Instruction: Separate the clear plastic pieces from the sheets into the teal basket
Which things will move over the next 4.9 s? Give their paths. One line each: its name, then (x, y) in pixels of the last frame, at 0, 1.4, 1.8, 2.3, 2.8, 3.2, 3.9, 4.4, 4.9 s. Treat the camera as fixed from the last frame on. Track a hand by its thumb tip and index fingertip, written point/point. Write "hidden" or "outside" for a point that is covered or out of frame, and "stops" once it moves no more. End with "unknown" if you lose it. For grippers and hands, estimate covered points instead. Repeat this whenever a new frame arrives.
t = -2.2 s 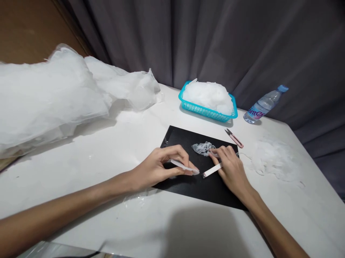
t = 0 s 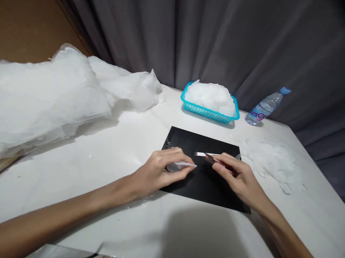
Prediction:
small clear plastic piece: (182, 166) (180, 169) (180, 169) (181, 168) (183, 167) (184, 166) (189, 164) (189, 170) (189, 168)
pink thread snips: (215, 161) (207, 170) (207, 170) (211, 167) (215, 162) (213, 168) (215, 171) (216, 185) (206, 198)
left hand: (191, 169)/(194, 169) (189, 172)/(192, 171) (189, 172)/(192, 172) (190, 171)/(192, 171) (194, 156)/(192, 163) (194, 157)/(188, 166) (194, 154)/(194, 158) (198, 171)/(193, 169) (195, 159)/(199, 163)
right hand: (214, 164)/(208, 163) (209, 172)/(197, 166) (209, 172)/(198, 169) (215, 169)/(204, 164) (216, 165)/(207, 154) (213, 174)/(207, 157) (201, 178)/(206, 173) (201, 182)/(205, 184) (204, 186)/(194, 179)

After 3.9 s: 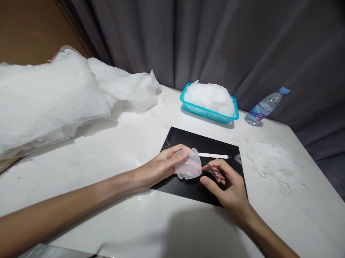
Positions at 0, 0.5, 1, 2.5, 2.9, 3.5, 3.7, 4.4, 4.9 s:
small clear plastic piece: (188, 164) (188, 170) (189, 168) (188, 179) (185, 182) (184, 188) (184, 188) (185, 182) (188, 175)
pink thread snips: (215, 171) (215, 185) (206, 198) (216, 179) (212, 171) (208, 174) (208, 174) (217, 170) (217, 177)
left hand: (193, 154)/(193, 158) (197, 171)/(192, 169) (194, 159)/(198, 163) (195, 175)/(200, 174) (197, 175)/(194, 182) (199, 184)/(192, 188) (198, 184)/(192, 188) (199, 181)/(192, 170) (193, 176)/(191, 177)
right hand: (201, 178)/(206, 173) (201, 183)/(204, 184) (203, 186)/(193, 179) (203, 179)/(204, 181) (213, 173)/(202, 166) (209, 174)/(198, 170) (209, 174)/(198, 171) (206, 175)/(200, 166) (204, 177)/(202, 176)

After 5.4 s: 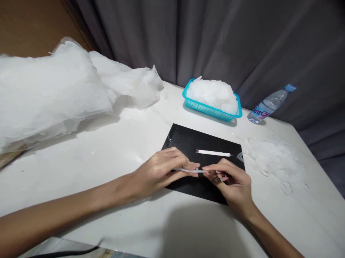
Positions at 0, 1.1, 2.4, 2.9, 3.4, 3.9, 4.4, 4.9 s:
pink thread snips: (221, 176) (239, 141) (225, 134) (224, 132) (223, 130) (227, 134) (274, 107) (274, 107)
clear molded plastic sheet: hidden hidden hidden hidden (9, 82) outside outside outside
left hand: (190, 173)/(197, 173) (195, 69)/(192, 74) (64, 58)/(48, 43) (8, 39)/(22, 52) outside outside outside (11, 24)/(29, 27)
right hand: (210, 173)/(204, 171) (224, 141)/(222, 143) (223, 134)/(219, 131) unknown

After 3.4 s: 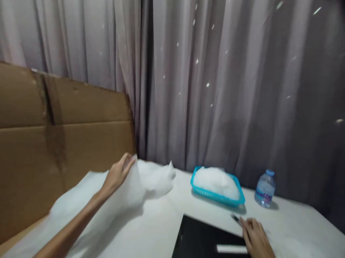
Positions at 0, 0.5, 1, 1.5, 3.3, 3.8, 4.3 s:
pink thread snips: (240, 222) (246, 228) (232, 216) stops
clear molded plastic sheet: hidden hidden (126, 191) (125, 195) outside (203, 253) (201, 255)
clear molded plastic sheet: (121, 193) (113, 189) (107, 200) (101, 204) (132, 163) (140, 178) (144, 184)
left hand: (135, 161)/(132, 162) (136, 144)/(134, 143) (151, 143)/(145, 146) (141, 173)/(140, 167) (143, 132)/(144, 131) (154, 148)/(155, 145) (151, 152)/(149, 149)
right hand: (244, 228)/(236, 222) (251, 232)/(246, 224) (165, 199)/(170, 181) (150, 183)/(149, 181) outside/(214, 257) (213, 250)/(211, 248) (207, 247)/(204, 246)

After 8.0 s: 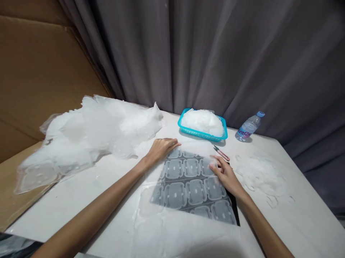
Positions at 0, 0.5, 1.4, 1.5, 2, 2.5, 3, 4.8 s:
pink thread snips: (222, 153) (224, 151) (232, 150) (231, 153) (232, 158) (228, 162) (226, 164) hidden
clear molded plastic sheet: (183, 195) (184, 191) stops
left hand: (180, 143)/(175, 147) (178, 142)/(176, 142) (198, 141)/(198, 137) (198, 141)/(199, 137) (203, 139)/(199, 139) (205, 140)/(197, 142) (203, 139)/(196, 141) (200, 138)/(197, 140)
right hand: (210, 165)/(209, 158) (221, 151)/(222, 148) (228, 151)/(225, 154) (228, 156)/(227, 161) (220, 160)/(228, 169) (214, 160)/(223, 170) (216, 159)/(218, 169) unknown

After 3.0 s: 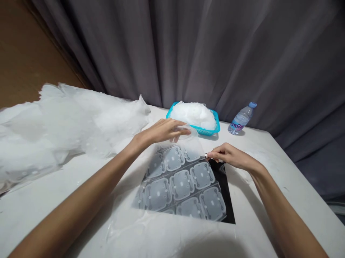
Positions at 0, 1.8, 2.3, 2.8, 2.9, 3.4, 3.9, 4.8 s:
pink thread snips: (215, 158) hidden (205, 159) (207, 159) (207, 159) (199, 161) (196, 162) (191, 166)

